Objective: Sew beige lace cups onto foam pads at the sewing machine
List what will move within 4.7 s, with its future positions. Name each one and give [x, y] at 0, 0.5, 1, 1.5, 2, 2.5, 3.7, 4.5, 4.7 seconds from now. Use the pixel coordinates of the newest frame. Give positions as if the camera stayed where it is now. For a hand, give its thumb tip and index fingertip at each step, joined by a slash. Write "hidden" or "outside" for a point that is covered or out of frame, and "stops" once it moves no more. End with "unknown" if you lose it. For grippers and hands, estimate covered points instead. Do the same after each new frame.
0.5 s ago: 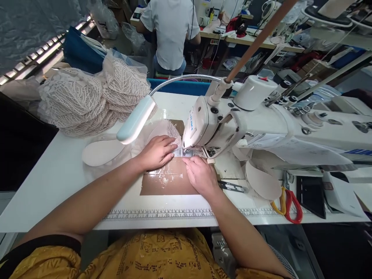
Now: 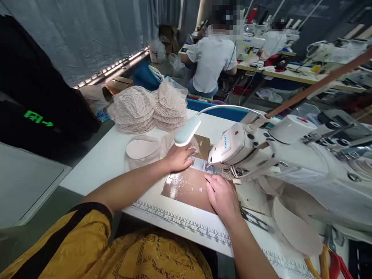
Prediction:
beige lace cup with foam pad: [142, 149] [139, 151] [187, 200] [191, 194] [195, 195] [192, 188] [189, 179] [188, 175] [188, 175]
left hand: [194, 160]/[196, 150] [136, 147]/[129, 147] [185, 188]/[196, 172] [202, 174]/[206, 169] [206, 184]/[206, 180] [201, 182]/[206, 170] [201, 185]/[202, 179] [201, 179]/[206, 175] [201, 181]/[207, 179]
right hand: [209, 182]/[204, 175] [209, 185]/[203, 179] [217, 182]/[211, 179] [204, 188]/[201, 191] [208, 185]/[204, 183] [206, 182]/[205, 174] [213, 185]/[204, 178] [214, 182]/[207, 171] [214, 182]/[207, 171]

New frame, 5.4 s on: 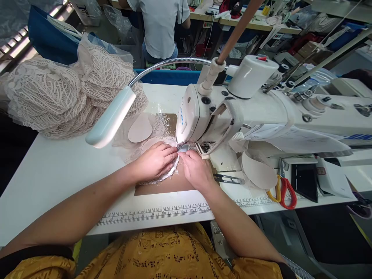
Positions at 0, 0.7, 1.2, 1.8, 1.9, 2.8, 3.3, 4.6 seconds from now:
beige lace cup with foam pad: [160, 161] [160, 158] [159, 155] [158, 152] [158, 151] [158, 149] [158, 149] [158, 145]
right hand: [185, 160]/[178, 152] [185, 160]/[178, 154] [185, 160]/[178, 154] [187, 160]/[178, 154] [188, 161]/[179, 156] [186, 163]/[178, 157] [186, 164]/[177, 159] [186, 168]/[176, 166]

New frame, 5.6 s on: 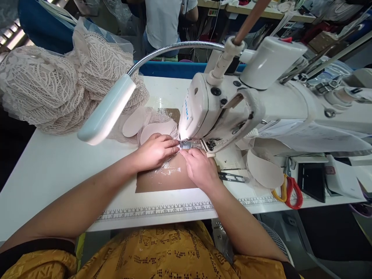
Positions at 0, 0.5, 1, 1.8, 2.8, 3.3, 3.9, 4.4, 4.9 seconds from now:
beige lace cup with foam pad: [159, 136] [159, 136] [164, 163] [165, 162] [159, 156] [161, 157] [159, 153] [157, 149] [156, 147]
left hand: [173, 153]/[180, 150] [172, 150]/[179, 144] [171, 160]/[172, 156] [176, 165]/[181, 153] [179, 171]/[175, 173] [178, 168]/[179, 160] [178, 164]/[180, 157] [177, 159]/[181, 153] [176, 159]/[183, 151]
right hand: [189, 159]/[180, 151] [188, 158]/[180, 150] [188, 159]/[181, 154] [188, 161]/[183, 159] [191, 164]/[183, 160] [183, 169]/[186, 174] [184, 167]/[184, 171] [183, 162]/[182, 165] [183, 162]/[181, 164]

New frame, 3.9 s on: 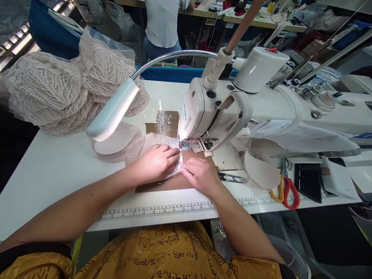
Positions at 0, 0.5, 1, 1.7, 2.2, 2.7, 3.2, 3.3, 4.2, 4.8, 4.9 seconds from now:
beige lace cup with foam pad: [159, 153] [157, 150] [156, 147] [154, 144] [153, 142] [152, 137] [147, 136] [146, 137] [149, 171] stops
left hand: [177, 165]/[179, 158] [176, 159]/[180, 154] [176, 159]/[182, 152] [173, 157]/[181, 153] [172, 156]/[180, 150] [167, 149]/[175, 142] [170, 153]/[171, 141] [167, 149]/[169, 142] [166, 214]/[172, 195] [157, 239]/[164, 233] [151, 234]/[160, 228]
right hand: [183, 167]/[183, 172] [182, 163]/[181, 166] [183, 163]/[181, 164] [182, 162]/[178, 159] [182, 162]/[178, 160] [180, 160]/[176, 152] [180, 159]/[176, 152] [180, 159]/[176, 153] [189, 172]/[177, 165] [205, 176]/[197, 164] [216, 178]/[209, 167]

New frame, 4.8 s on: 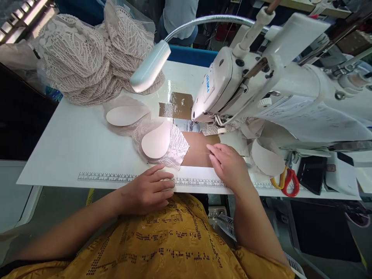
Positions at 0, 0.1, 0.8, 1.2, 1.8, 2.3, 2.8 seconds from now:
beige lace cup with foam pad: [162, 143] [162, 143] [164, 145] [169, 156] [172, 166] [171, 166] [169, 169]
small black thread snips: hidden hidden hidden [231, 154] [196, 144] [197, 149] [188, 148]
left hand: [167, 199]/[173, 196] [163, 193]/[171, 190] [169, 129]/[172, 116] [178, 141]/[182, 129] [184, 150]/[181, 148] [185, 147]/[183, 150] [185, 152]/[178, 154]
right hand: [213, 156]/[206, 146] [223, 159]/[217, 149] [236, 163]/[226, 154] [232, 158]/[226, 150] [188, 143]/[187, 148] [192, 152]/[187, 144] [186, 152]/[183, 149]

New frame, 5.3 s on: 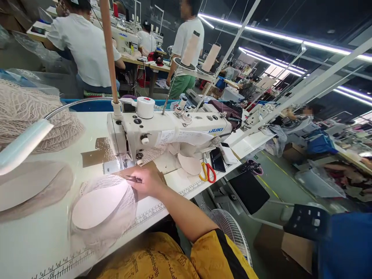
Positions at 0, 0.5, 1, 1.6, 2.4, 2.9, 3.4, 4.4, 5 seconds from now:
beige lace cup with foam pad: [103, 205] [103, 205] [103, 205] [106, 196] [104, 184] [102, 181] [100, 178] [101, 173] [100, 172]
small black thread snips: [133, 179] [133, 180] [137, 178] [128, 185] [131, 183] [130, 183] [130, 187] [131, 190] [130, 183]
right hand: [127, 183]/[133, 185] [126, 182]/[133, 185] [129, 178]/[133, 185] [131, 182]/[123, 176] [135, 180]/[125, 174] [135, 181]/[126, 171] [134, 182]/[122, 177] [137, 182]/[125, 181] [136, 178]/[127, 173]

